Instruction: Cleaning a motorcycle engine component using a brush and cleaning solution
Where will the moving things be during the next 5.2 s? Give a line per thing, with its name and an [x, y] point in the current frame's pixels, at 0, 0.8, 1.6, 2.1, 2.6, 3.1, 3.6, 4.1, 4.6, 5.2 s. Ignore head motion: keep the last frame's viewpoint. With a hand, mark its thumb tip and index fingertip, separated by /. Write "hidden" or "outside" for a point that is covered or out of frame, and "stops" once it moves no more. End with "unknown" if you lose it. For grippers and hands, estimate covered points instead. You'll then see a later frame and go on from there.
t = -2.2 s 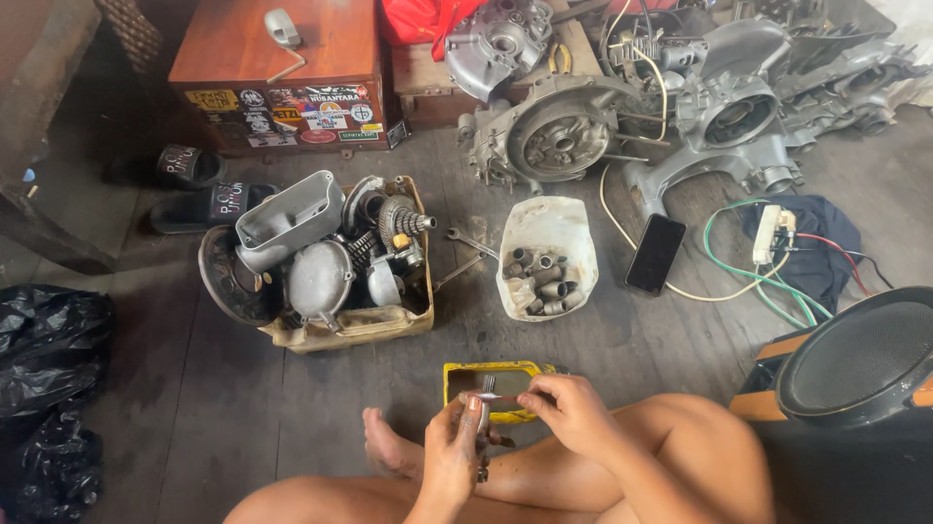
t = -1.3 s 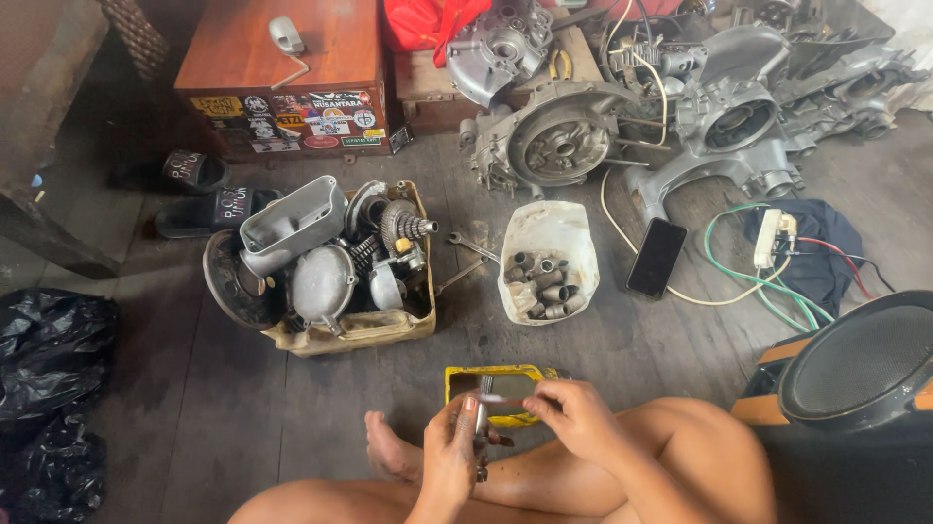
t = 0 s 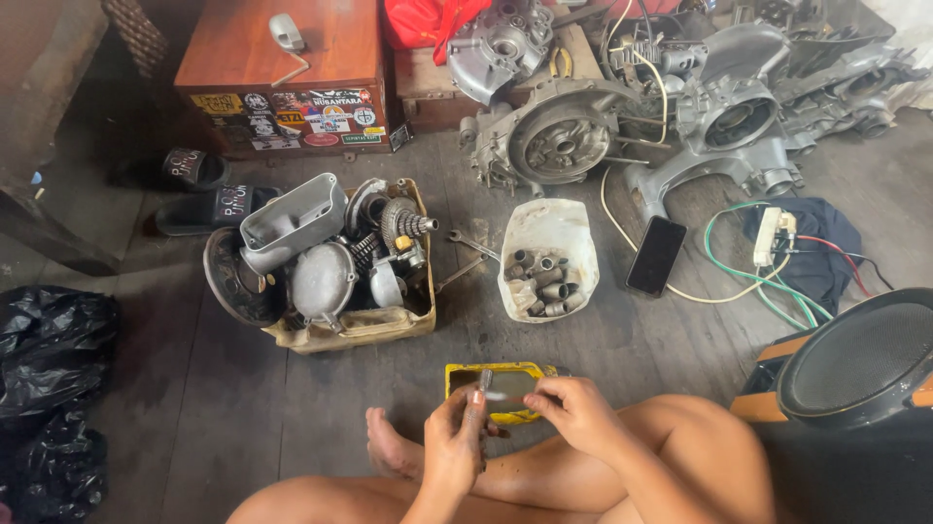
red toothbrush: [523, 399] [513, 417] [517, 419] [519, 413] [525, 385] [520, 419] [526, 378] [520, 397] [523, 398] [527, 376]
right hand: [528, 405]/[537, 414] [523, 412]/[533, 422] [523, 414]/[535, 424] [524, 416]/[537, 423] [528, 398]/[535, 406] [530, 412]/[541, 420] [530, 389]/[533, 394] [529, 395]/[532, 400] [526, 404]/[538, 410] [531, 384]/[535, 393]

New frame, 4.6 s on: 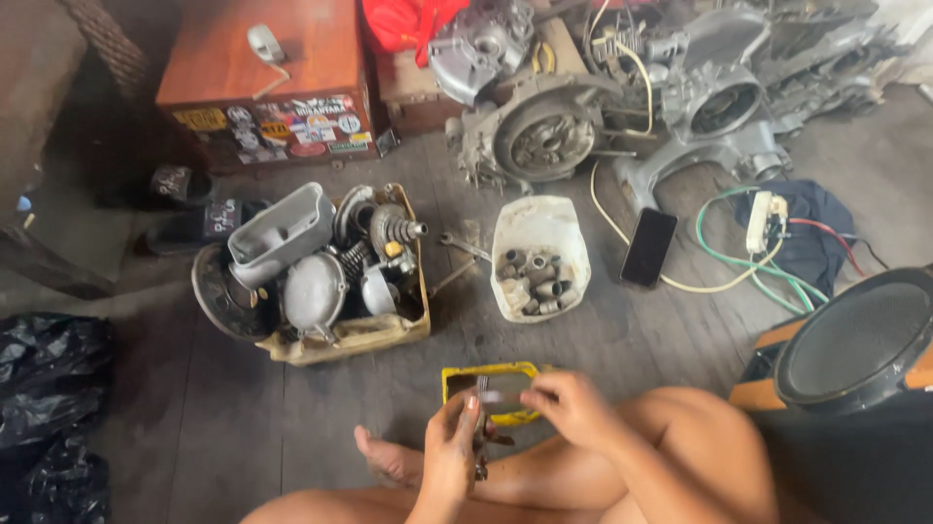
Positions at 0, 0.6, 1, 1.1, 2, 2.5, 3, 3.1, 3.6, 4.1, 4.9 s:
red toothbrush: [522, 397] [526, 376] [522, 389] [517, 408] [529, 382] [522, 393] [524, 399] [524, 398] [523, 407] [528, 380] [521, 407]
right hand: [525, 403]/[538, 409] [529, 383]/[534, 392] [527, 393]/[534, 402] [525, 403]/[532, 410] [532, 389]/[536, 395] [527, 393]/[533, 399] [528, 398]/[537, 408] [531, 395]/[536, 402] [529, 402]/[536, 409] [531, 390]/[536, 399] [528, 403]/[537, 411]

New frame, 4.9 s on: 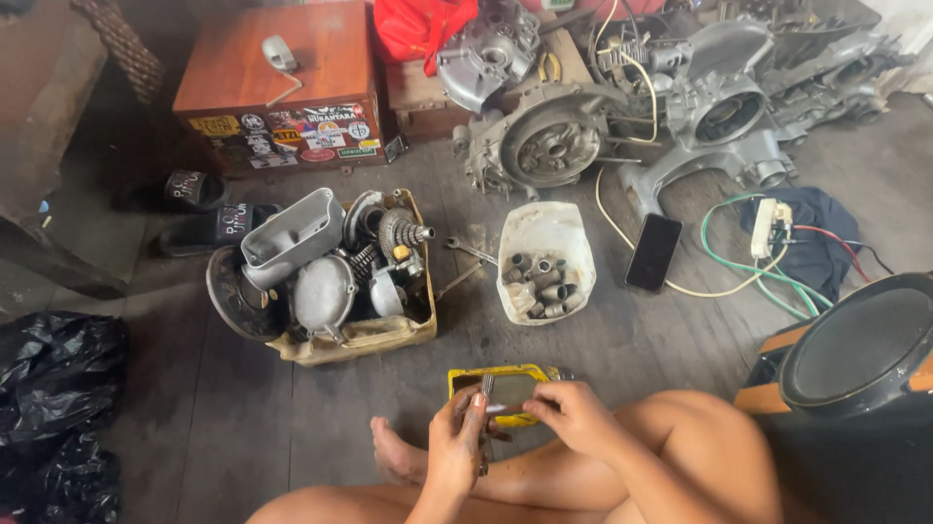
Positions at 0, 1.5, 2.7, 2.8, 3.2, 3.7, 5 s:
red toothbrush: [523, 408] [525, 393] [527, 380] [521, 404] [520, 416] stops
left hand: [481, 401]/[493, 392] [476, 400]/[490, 394] [467, 397]/[490, 397] [468, 400]/[490, 397] [470, 398]/[493, 399] [453, 401]/[487, 398] [455, 399]/[491, 396]
right hand: [530, 403]/[539, 411] [530, 398]/[537, 407] [530, 389]/[534, 398] [527, 406]/[540, 416] [528, 409]/[538, 417] [522, 420]/[534, 426] [529, 413]/[541, 418]

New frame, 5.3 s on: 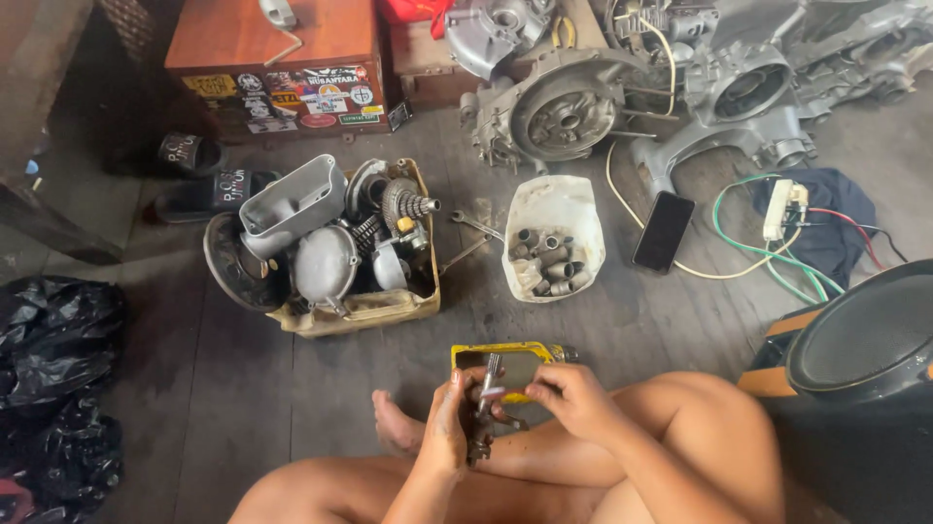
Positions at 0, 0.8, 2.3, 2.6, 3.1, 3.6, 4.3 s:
red toothbrush: [526, 390] [539, 362] [530, 395] [530, 391] [533, 384] [539, 361] [535, 383]
left hand: [454, 369]/[497, 373] [460, 374]/[508, 371] [466, 383]/[488, 373] [467, 378]/[492, 374] [469, 383]/[494, 377] [466, 378]/[495, 376] [467, 386]/[491, 381]
right hand: [529, 392]/[538, 396] [546, 373]/[549, 375] [538, 388]/[545, 390] [538, 383]/[547, 386] [538, 386]/[549, 389] [545, 368]/[548, 371] [542, 387]/[548, 392]

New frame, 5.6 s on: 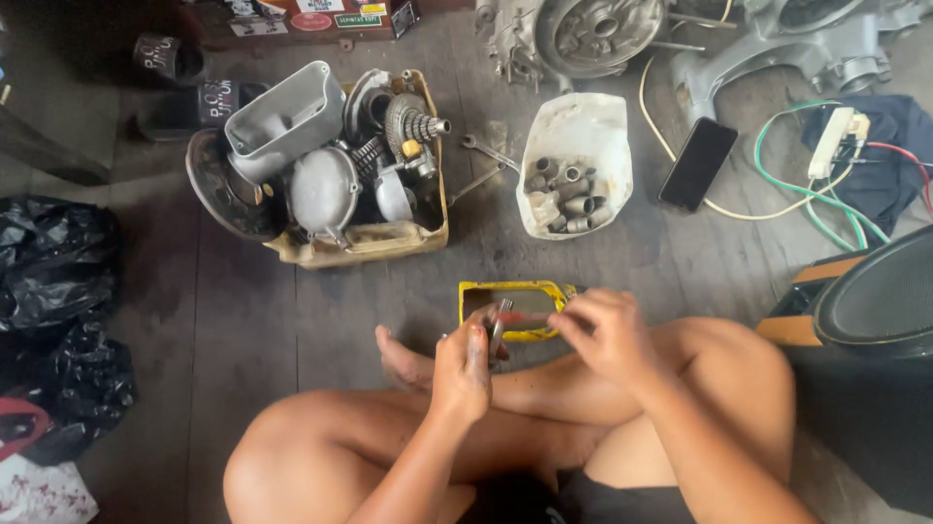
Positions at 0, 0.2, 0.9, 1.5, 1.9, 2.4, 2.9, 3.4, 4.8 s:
red toothbrush: [547, 320] [553, 315] [546, 329] [549, 317] [554, 295] [558, 306] [541, 332] [549, 302] [539, 338]
left hand: [480, 324]/[508, 312] [485, 325]/[507, 309] [484, 322]/[503, 295] [475, 325]/[500, 297] [473, 319]/[497, 294] [475, 325]/[497, 300] [472, 326]/[498, 302] [470, 323]/[498, 310] [474, 318]/[505, 310]
right hand: [552, 320]/[566, 321] [561, 319]/[570, 318] [555, 325]/[562, 324] [557, 320]/[564, 320] [561, 307]/[570, 308] [563, 314]/[570, 315] [546, 332]/[552, 331] [553, 314]/[559, 314] [542, 340]/[550, 342]

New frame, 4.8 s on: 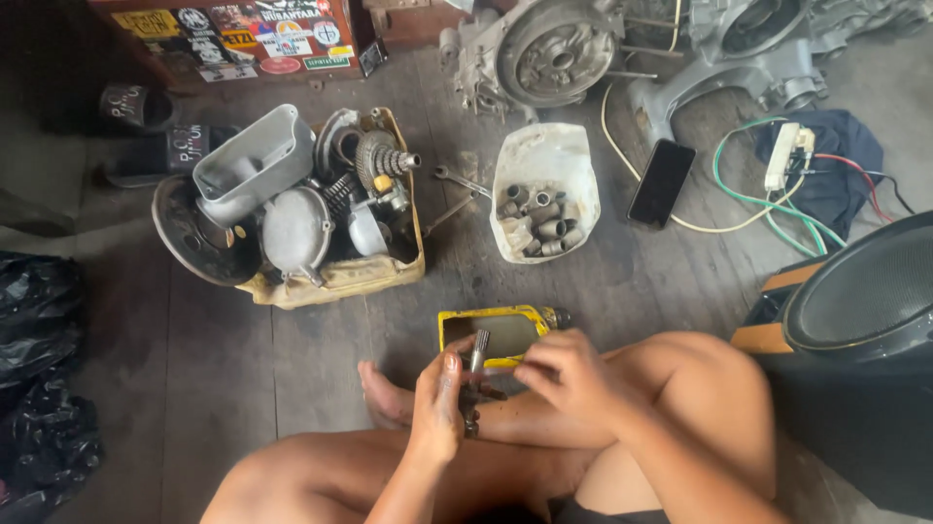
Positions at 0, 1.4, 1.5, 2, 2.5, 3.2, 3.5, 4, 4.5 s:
metal kickstart shaft with toothed gear segment: [472, 383] [508, 362] [515, 359] [517, 360] [481, 346] [471, 346] [443, 337] [461, 341] [480, 353]
red toothbrush: [518, 367] [564, 309] [578, 300] [567, 305] [539, 345] [536, 336] [517, 358] stops
left hand: [449, 353]/[482, 342] [485, 367]/[490, 333] [476, 353]/[475, 321] [528, 378]/[519, 393] [498, 371]/[484, 378] [485, 381]/[483, 361] [425, 352]/[460, 352] [471, 369]/[476, 367] [481, 389]/[477, 375]
right hand: [520, 369]/[529, 370] [535, 330]/[538, 335] [550, 319]/[552, 328] [548, 324]/[551, 331] [545, 341]/[545, 347] [539, 341]/[536, 342] [520, 362]/[525, 363] [522, 352]/[524, 358] [524, 356]/[535, 348]

